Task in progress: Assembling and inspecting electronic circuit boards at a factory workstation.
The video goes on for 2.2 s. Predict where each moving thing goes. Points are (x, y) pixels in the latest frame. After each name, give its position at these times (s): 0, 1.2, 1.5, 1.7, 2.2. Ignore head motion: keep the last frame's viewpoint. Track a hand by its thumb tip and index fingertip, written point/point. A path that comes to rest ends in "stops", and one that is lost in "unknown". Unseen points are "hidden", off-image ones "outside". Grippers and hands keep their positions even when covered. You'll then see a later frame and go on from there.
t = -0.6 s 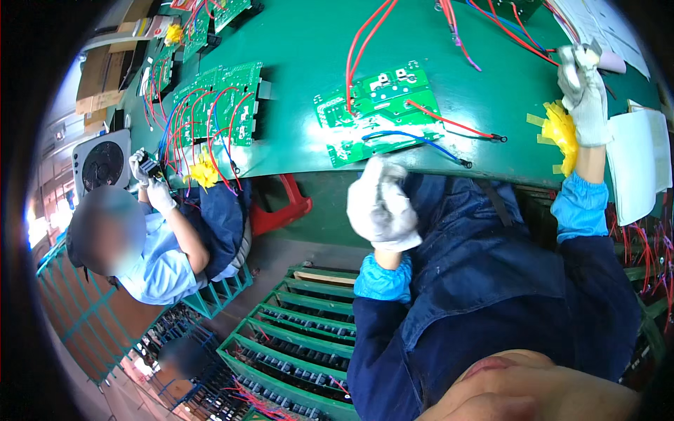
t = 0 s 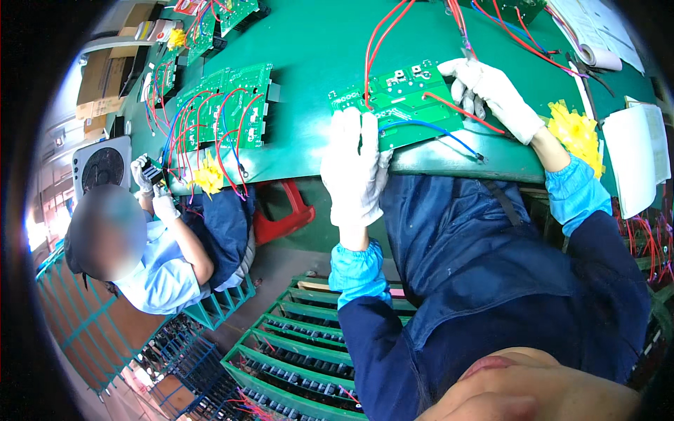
green circuit board with capacitors and red and blue wires: (392, 108) (411, 96) (406, 108) (394, 111) (406, 105)
left hand: (387, 147)/(373, 117) (397, 107)/(398, 90) (448, 124)/(436, 94) (451, 118)/(434, 88) (452, 125)/(446, 110)
right hand: (457, 70)/(442, 76) (443, 75)/(435, 84) (452, 74)/(434, 68) stops

